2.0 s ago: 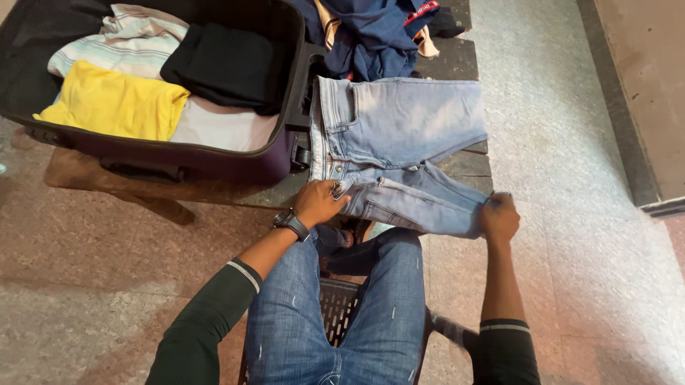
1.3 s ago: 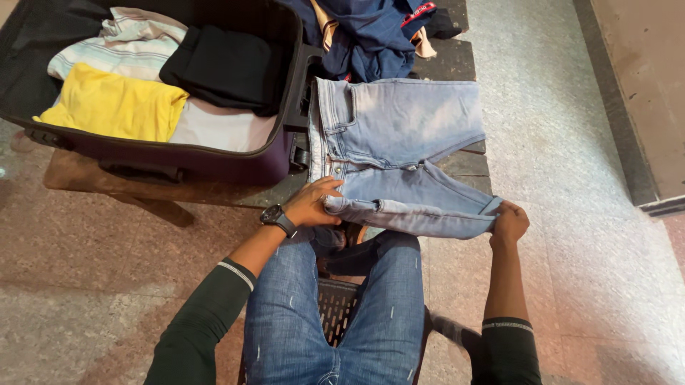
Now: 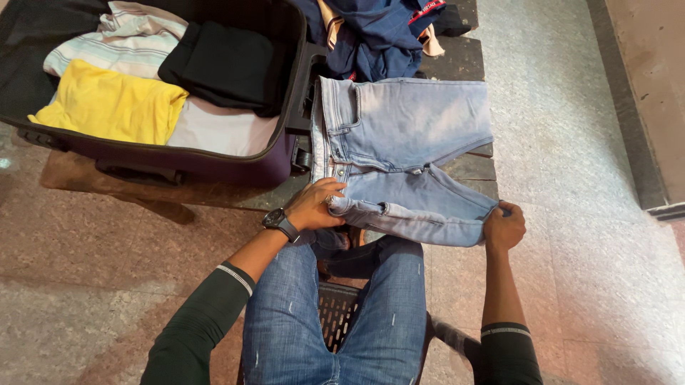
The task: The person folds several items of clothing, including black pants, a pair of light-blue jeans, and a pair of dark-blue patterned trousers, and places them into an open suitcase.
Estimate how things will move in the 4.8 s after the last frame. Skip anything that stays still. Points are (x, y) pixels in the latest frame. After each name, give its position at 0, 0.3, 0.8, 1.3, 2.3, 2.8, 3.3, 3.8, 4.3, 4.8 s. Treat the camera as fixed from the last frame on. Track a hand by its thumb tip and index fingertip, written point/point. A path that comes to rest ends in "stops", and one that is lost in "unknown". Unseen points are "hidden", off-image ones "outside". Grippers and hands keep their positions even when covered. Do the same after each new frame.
light-blue jeans: (402, 155) (402, 154) (400, 158) (401, 156) (398, 154) (407, 170) (407, 163) (402, 160) (404, 165) (408, 162)
left hand: (340, 223)/(342, 199) (340, 224)/(341, 200) (339, 225)/(341, 201) (339, 226)/(341, 201) (341, 224)/(343, 203) (357, 227)/(356, 213) (323, 171)/(329, 181) (326, 174)/(316, 166) (315, 175)/(312, 169) (321, 173)/(314, 155)
right hand: (500, 210)/(502, 205) (500, 208)/(502, 203) (500, 212)/(502, 207) (501, 211)/(503, 206) (514, 213)/(512, 199) (539, 215)/(564, 213) (505, 93)/(532, 85) (432, 192)/(443, 175) (438, 200)/(447, 183) (437, 200)/(447, 183)

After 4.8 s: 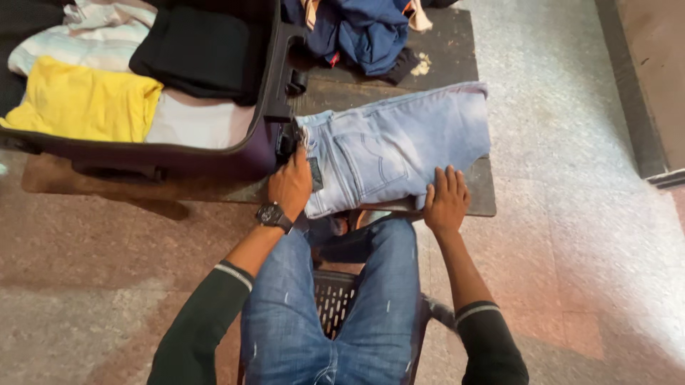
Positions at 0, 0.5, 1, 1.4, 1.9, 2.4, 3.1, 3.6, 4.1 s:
light-blue jeans: (398, 150) (399, 152) (398, 148) (399, 151) (401, 161) (395, 166) (396, 157) stops
left hand: (310, 166)/(302, 148) (323, 195)/(308, 144) (349, 224)/(366, 181) (334, 203)/(351, 180) (329, 195)/(346, 173) (351, 201)/(340, 175) (352, 194)/(340, 163) stops
right hand: (431, 187)/(440, 169) (444, 178)/(454, 172) (438, 181)/(453, 170) (462, 174)/(459, 172) (472, 179)/(466, 170) (415, 154)/(425, 138) (399, 140)/(412, 120) (371, 147)/(383, 119) (372, 144)/(387, 124)

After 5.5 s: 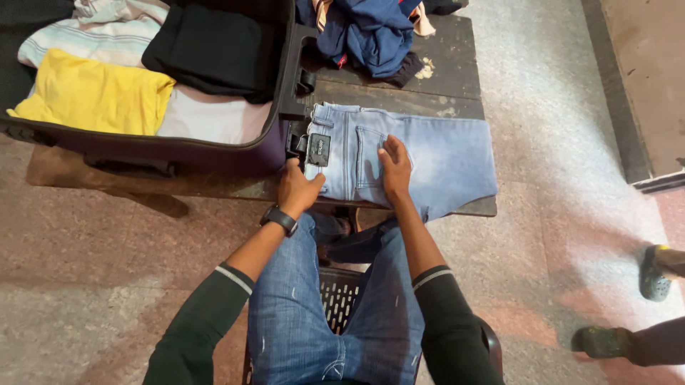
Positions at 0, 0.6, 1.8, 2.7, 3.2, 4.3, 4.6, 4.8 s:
light-blue jeans: (407, 160) (418, 158) (400, 148) (403, 142) (405, 156) (391, 167) (377, 166) (375, 164)
left hand: (323, 175)/(298, 156) (358, 168)/(357, 161) (371, 213)/(380, 171) (339, 177)/(350, 145) (357, 206)/(365, 168) (336, 164)/(321, 173) (314, 159)/(301, 169) (311, 158)/(295, 163)
right hand: (382, 152)/(390, 138) (385, 148)/(385, 129) (387, 186)/(389, 176) (401, 179)/(403, 171) (426, 181)/(428, 173) (451, 177)/(463, 178) (489, 184)/(511, 189) (500, 193)/(471, 200)

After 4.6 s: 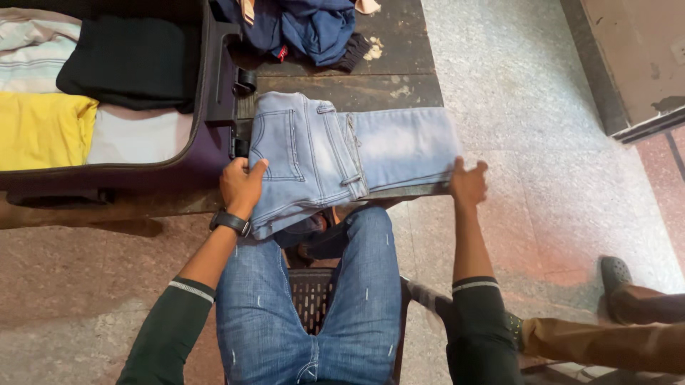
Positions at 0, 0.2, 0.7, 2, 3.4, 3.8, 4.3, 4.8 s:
light-blue jeans: (337, 157) (335, 156) (333, 154) (332, 152) (330, 170) (335, 171) (325, 158) (328, 161)
left hand: (266, 162)/(256, 174) (263, 161)/(249, 168) (265, 162)/(250, 167) (267, 159)/(253, 161) (298, 191)/(294, 172) (310, 190)/(297, 175) (306, 183)/(276, 162) (305, 173)/(293, 178)
right hand: (456, 158)/(479, 160) (468, 165)/(443, 176) (480, 153)/(514, 140) (433, 145)/(444, 142) (369, 174)/(363, 176) (361, 176)/(373, 169) (361, 170)/(366, 157) (368, 168)/(369, 157)

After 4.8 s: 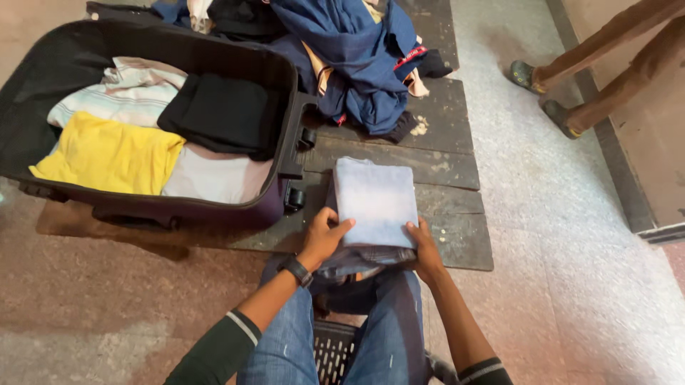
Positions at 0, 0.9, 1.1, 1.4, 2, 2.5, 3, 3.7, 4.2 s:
light-blue jeans: (372, 212) (372, 208) (367, 214) (362, 225) (234, 90) (117, 91) (117, 75) stops
left hand: (353, 220)/(340, 222) (343, 217)/(321, 202) (343, 223)/(340, 213) (341, 235)/(347, 225) (202, 97)/(209, 85) (125, 112)/(104, 129) (152, 57)/(102, 16) (160, 75)/(103, 34) (165, 81)/(112, 44)
right hand: (409, 224)/(409, 213) (414, 218)/(402, 219) (404, 226)/(395, 220) (400, 232)/(391, 226) (414, 230)/(404, 228) (409, 236)/(403, 233) (403, 237)/(399, 233) stops

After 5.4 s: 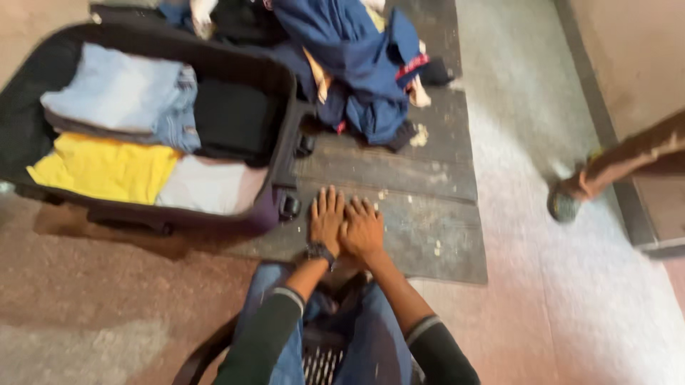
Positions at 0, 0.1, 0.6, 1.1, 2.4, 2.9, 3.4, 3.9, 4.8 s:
dark-blue patterned trousers: (355, 59) (355, 59) (362, 48) (386, 188) (455, 133) (495, 194) (410, 248) (376, 195) (370, 225)
left hand: (347, 213)/(339, 188) (353, 212)/(342, 186) (362, 214)/(343, 189) (359, 219)/(346, 198) (400, 75)/(391, 59) (482, 99)/(456, 76) (389, 227)/(389, 198) (353, 96)/(352, 85) (353, 269)/(349, 246)
right hand: (343, 217)/(347, 201) (346, 196)/(351, 195) (350, 101)/(356, 77) (376, 246)/(382, 237) (599, 149)/(624, 123) (650, 239)/(638, 239) (580, 309)/(571, 303) (508, 162)/(523, 142) (411, 269)/(411, 268)

